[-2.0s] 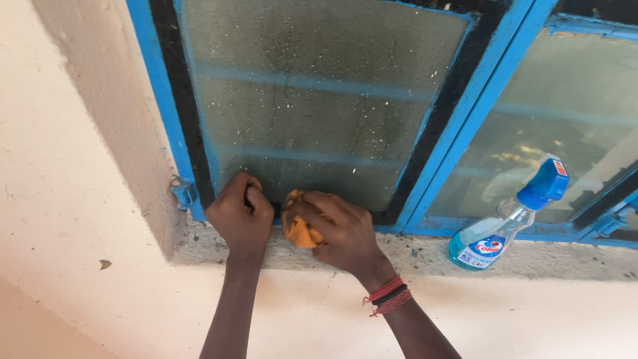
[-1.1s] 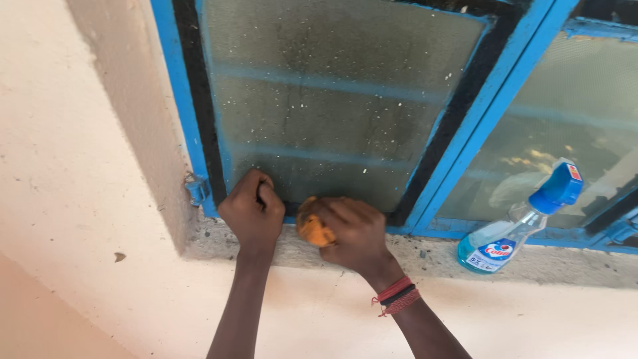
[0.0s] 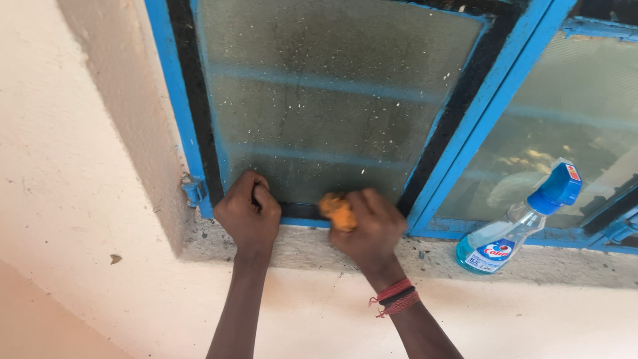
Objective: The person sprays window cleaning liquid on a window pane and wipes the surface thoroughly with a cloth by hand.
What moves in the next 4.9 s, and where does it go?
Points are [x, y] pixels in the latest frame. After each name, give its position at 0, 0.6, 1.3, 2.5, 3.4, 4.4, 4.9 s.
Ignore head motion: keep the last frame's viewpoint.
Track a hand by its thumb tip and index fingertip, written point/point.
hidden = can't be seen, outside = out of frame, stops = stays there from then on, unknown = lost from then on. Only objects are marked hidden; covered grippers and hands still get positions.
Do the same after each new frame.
orange cleaning cloth: [339, 211] [308, 217] [322, 202] [296, 207] [334, 186] [309, 194] [298, 195]
left hand: [252, 186]/[265, 186] [253, 186]/[263, 186] [254, 187]/[266, 188] [252, 185]/[261, 187] [240, 185]/[246, 182] [240, 194]/[246, 201] [226, 193]/[235, 193]
right hand: [337, 210]/[345, 199] [324, 229]/[309, 203] [334, 218]/[332, 194] [308, 222]/[298, 189] [336, 195]/[345, 165] [315, 202]/[316, 177] [307, 210]/[303, 176]

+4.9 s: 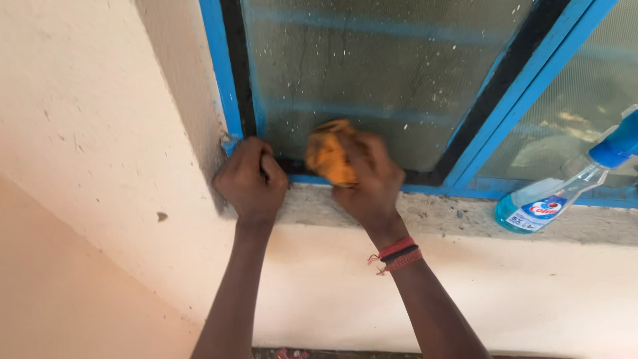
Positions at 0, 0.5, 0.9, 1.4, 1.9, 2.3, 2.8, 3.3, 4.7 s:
orange cleaning cloth: [333, 154] [319, 160] [318, 163] [307, 164] [314, 156] [323, 151] [336, 149] [320, 157] [310, 162]
right hand: [342, 170]/[339, 132] [334, 177]/[323, 140] [332, 179]/[320, 143] [325, 178]/[307, 147] [328, 172]/[321, 139] [338, 168]/[336, 134] [343, 162]/[349, 131] [330, 178]/[330, 140] [325, 179]/[313, 143]

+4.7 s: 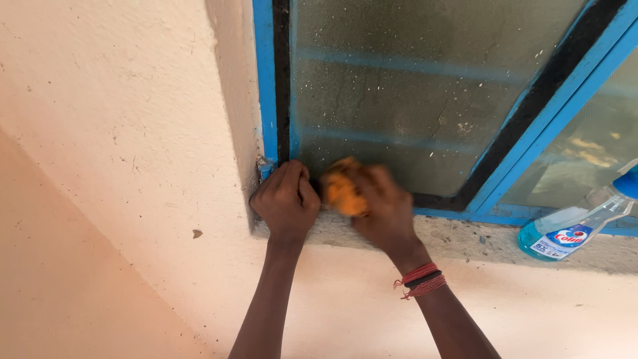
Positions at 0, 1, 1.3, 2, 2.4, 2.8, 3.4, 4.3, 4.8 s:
orange cleaning cloth: [345, 187] [341, 168] [322, 184] [303, 177] [303, 160] [294, 150] [307, 173] [350, 168] [372, 165]
left hand: [295, 175]/[305, 177] [283, 186]/[293, 165] [286, 188]/[294, 163] [284, 170]/[275, 150] [288, 170]/[276, 151] [302, 179]/[291, 156] [299, 176]/[290, 155] [304, 178]/[308, 174] [304, 179]/[310, 178]
right hand: [357, 204]/[349, 170] [346, 181]/[349, 148] [335, 199]/[322, 168] [306, 189]/[307, 160] [309, 169]/[311, 140] [295, 163]/[299, 132] [303, 189]/[304, 160] [355, 170]/[365, 146] [371, 166]/[393, 147]

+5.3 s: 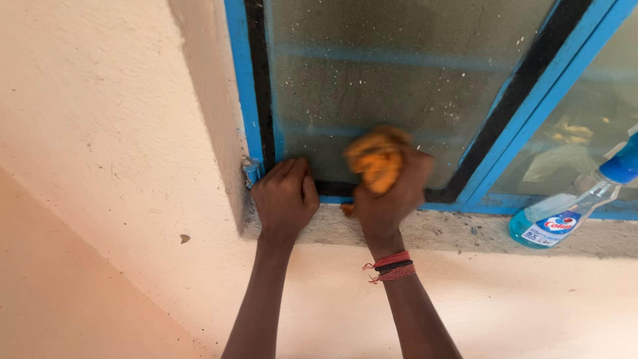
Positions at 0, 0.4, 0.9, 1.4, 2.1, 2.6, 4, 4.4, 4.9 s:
orange cleaning cloth: [377, 163] [418, 165] [459, 173] [339, 176] [362, 167] [329, 179] [334, 173] [326, 175] [316, 181]
left hand: [300, 176]/[304, 177] [301, 175]/[304, 178] [301, 176]/[306, 180] [308, 177]/[311, 176] [303, 176]/[307, 178] [299, 175]/[304, 172] [282, 175]/[290, 177] stops
right hand: [373, 168]/[394, 146] [408, 172]/[439, 156] [447, 177]/[485, 172] [350, 188]/[355, 156] [361, 177]/[379, 150] [338, 189]/[341, 160] [337, 186]/[337, 154] [331, 190]/[328, 157] [319, 186]/[322, 157]

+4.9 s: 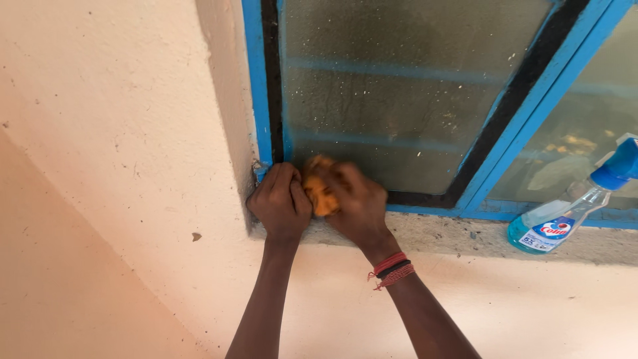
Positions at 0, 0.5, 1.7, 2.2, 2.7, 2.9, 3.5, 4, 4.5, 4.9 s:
orange cleaning cloth: [320, 186] [343, 172] [341, 182] [338, 182] [347, 178] [335, 183] [349, 178] [326, 190] [342, 184] [348, 181]
right hand: [322, 192]/[326, 164] [336, 181]/[350, 153] [337, 192]/[347, 163] [339, 188]/[354, 162] [342, 184]/[355, 159] [339, 191]/[348, 162] [347, 187]/[360, 160] [332, 203]/[333, 170] [341, 190]/[355, 162] [347, 189]/[359, 161]

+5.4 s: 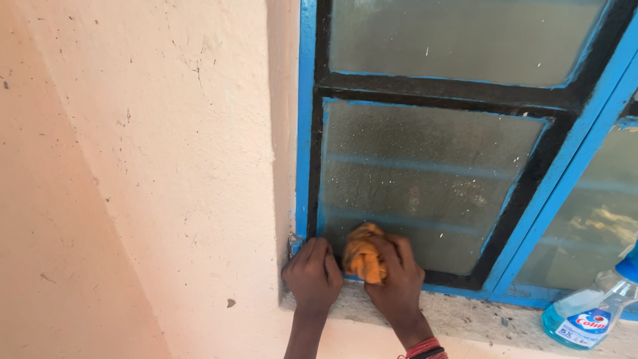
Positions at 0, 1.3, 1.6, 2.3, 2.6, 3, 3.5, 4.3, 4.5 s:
orange cleaning cloth: [364, 254] [362, 257] [369, 252] [366, 226] [366, 232] [350, 252] [339, 241] [332, 203] [325, 229]
left hand: [323, 252]/[327, 254] [324, 251]/[328, 253] [324, 251]/[329, 252] [325, 252]/[330, 249] [327, 252]/[330, 246] [325, 252]/[327, 242] [324, 251]/[326, 245] [326, 248]/[325, 239] [327, 244]/[327, 246]
right hand: [367, 266]/[372, 237] [368, 268]/[370, 239] [370, 267]/[378, 236] [370, 243]/[371, 212] [372, 241]/[372, 214] [362, 264]/[352, 234] [350, 248]/[340, 222] [347, 220]/[335, 188] [337, 239]/[325, 209]

